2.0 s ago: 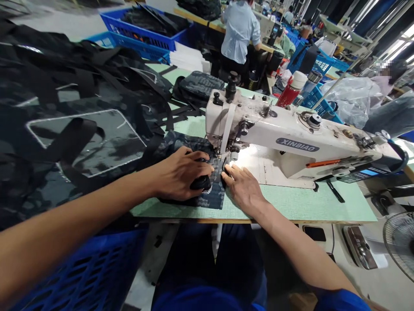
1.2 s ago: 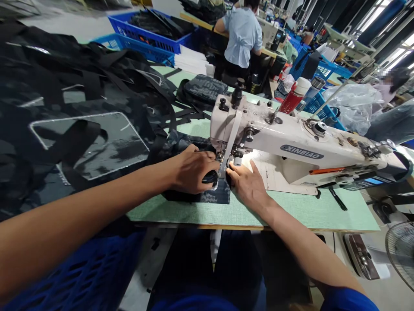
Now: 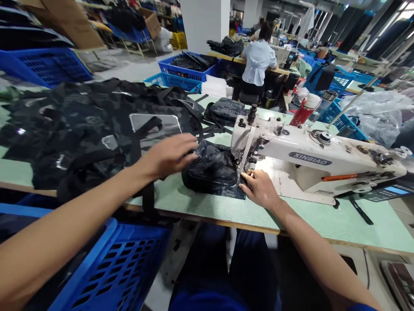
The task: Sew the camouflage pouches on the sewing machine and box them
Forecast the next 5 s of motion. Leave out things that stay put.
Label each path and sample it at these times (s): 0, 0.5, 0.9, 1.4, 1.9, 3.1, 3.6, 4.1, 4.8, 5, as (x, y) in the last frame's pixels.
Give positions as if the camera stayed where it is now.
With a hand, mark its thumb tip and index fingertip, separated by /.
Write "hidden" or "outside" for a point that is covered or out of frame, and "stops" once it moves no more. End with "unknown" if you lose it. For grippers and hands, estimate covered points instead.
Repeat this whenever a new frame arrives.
camouflage pouch with backing panel: (212, 168) (212, 171) (214, 172) (215, 169) (214, 169) (213, 167) (216, 166) (216, 163) (216, 149) (215, 149)
camouflage panel with clear window and straps: (157, 131) (166, 139) stops
left hand: (195, 156)/(199, 149) (233, 178)/(238, 180) (233, 179)/(237, 179) (234, 174)/(237, 173) (228, 181)/(237, 169) (227, 182)/(230, 177) (229, 184)/(231, 178) (231, 181)/(233, 176) (234, 166)/(231, 161) (234, 165)/(232, 161)
right hand: (240, 183)/(240, 176) (237, 187)/(239, 190) (250, 212)/(255, 218) (238, 170)/(236, 178) (236, 167)/(235, 166) (228, 187)/(231, 183) (230, 200)/(224, 194) (232, 195)/(228, 189) (237, 179)/(232, 176) (239, 177)/(234, 176)

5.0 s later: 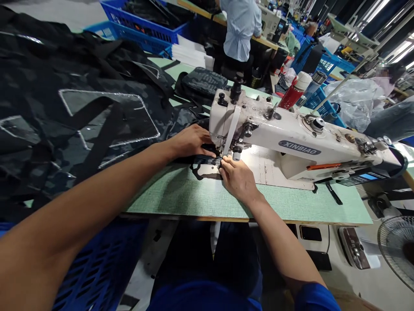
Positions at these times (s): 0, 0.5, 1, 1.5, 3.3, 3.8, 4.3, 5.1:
camouflage pouch with backing panel: (191, 136) (193, 141) (192, 142) (188, 144) (184, 177) (185, 179) (187, 172) (183, 176)
camouflage panel with clear window and straps: (110, 118) (110, 118) (110, 118) (94, 119) (101, 123) stops
left hand: (215, 154)/(212, 149) (215, 152)/(211, 143) (181, 142)/(190, 136) (109, 153)/(123, 145) (214, 152)/(204, 153) (214, 154)/(204, 154) (216, 153)/(206, 151) (203, 197)/(216, 178)
right hand: (221, 168)/(216, 166) (216, 167)/(217, 166) (219, 168)/(216, 167) (220, 170)/(216, 169) (203, 186)/(202, 173) (209, 186)/(206, 181) (218, 178)/(210, 174) (218, 179)/(219, 188)

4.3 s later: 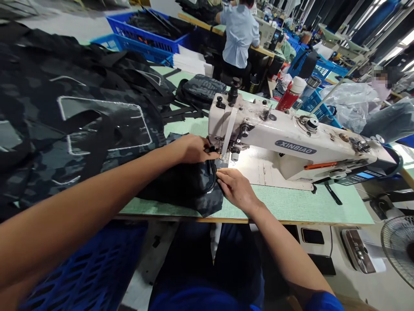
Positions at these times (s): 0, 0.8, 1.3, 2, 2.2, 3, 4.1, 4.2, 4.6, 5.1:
camouflage pouch with backing panel: (188, 175) (181, 177) (188, 174) (188, 172) (189, 171) (192, 156) (188, 147) (188, 153) (187, 161) (189, 177)
left hand: (216, 155)/(206, 153) (203, 198)/(216, 180) (198, 186)/(207, 179) (201, 187)/(207, 180) (201, 186)/(208, 181) (209, 170)/(212, 163) (214, 154)/(211, 147) (217, 154)/(211, 148) (215, 155)/(211, 148) (217, 157)/(206, 154)
right hand: (218, 180)/(210, 176) (218, 180)/(218, 189) (216, 202)/(212, 201) (208, 197)/(205, 199) (202, 212)/(200, 203) (214, 187)/(210, 183) (226, 172)/(218, 165) (226, 173)/(218, 167) (222, 173)/(215, 166) (225, 170)/(218, 167)

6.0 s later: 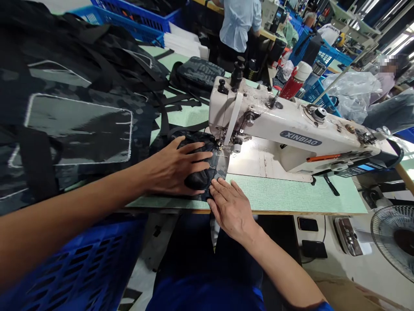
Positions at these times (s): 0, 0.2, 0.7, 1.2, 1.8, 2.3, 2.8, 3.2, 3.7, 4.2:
camouflage pouch with backing panel: (188, 164) (188, 163) (191, 155) (192, 146) (190, 134) outside (197, 63) stops
camouflage panel with clear window and straps: (76, 130) (76, 130) (76, 130) (76, 130) (76, 130) (76, 130) (76, 130) (67, 133) (174, 189) (190, 172)
left hand: (197, 191)/(209, 173) (200, 187)/(207, 172) (204, 176)/(209, 161) (209, 165)/(206, 156) (209, 155)/(208, 148) (195, 31)/outside unknown
right hand: (209, 199)/(204, 189) (210, 198)/(205, 188) (214, 187)/(210, 178) (214, 176)/(211, 168) (215, 166)/(213, 162) (216, 163)/(213, 170) (216, 165)/(213, 167) (217, 165)/(214, 167) (221, 164)/(217, 163) (219, 164)/(217, 170)

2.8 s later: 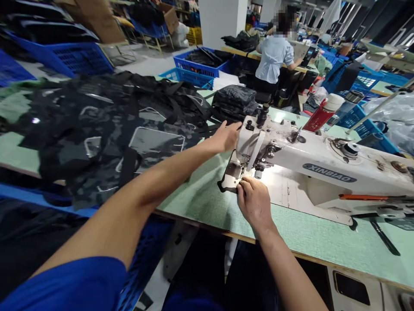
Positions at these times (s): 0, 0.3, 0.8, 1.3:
camouflage panel with clear window and straps: (154, 149) (148, 153) (202, 206) (216, 192)

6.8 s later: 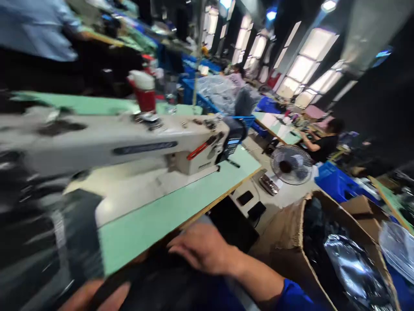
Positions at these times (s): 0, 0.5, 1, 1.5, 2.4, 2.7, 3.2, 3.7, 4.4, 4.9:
camouflage panel with clear window and straps: (36, 251) (36, 251) (36, 251) (36, 251) (36, 251) (36, 251) (36, 251) (36, 251) (45, 257) (51, 254)
dark camouflage zippered pouch: (158, 281) outside outside outside outside outside hidden outside outside outside
right hand: (159, 261)/(164, 256) (146, 280)/(162, 281) (181, 234)/(192, 245) (160, 256)/(149, 277) (112, 284)/(119, 280) outside outside outside/(24, 262) (72, 262)/(60, 255) (79, 266)/(72, 255)

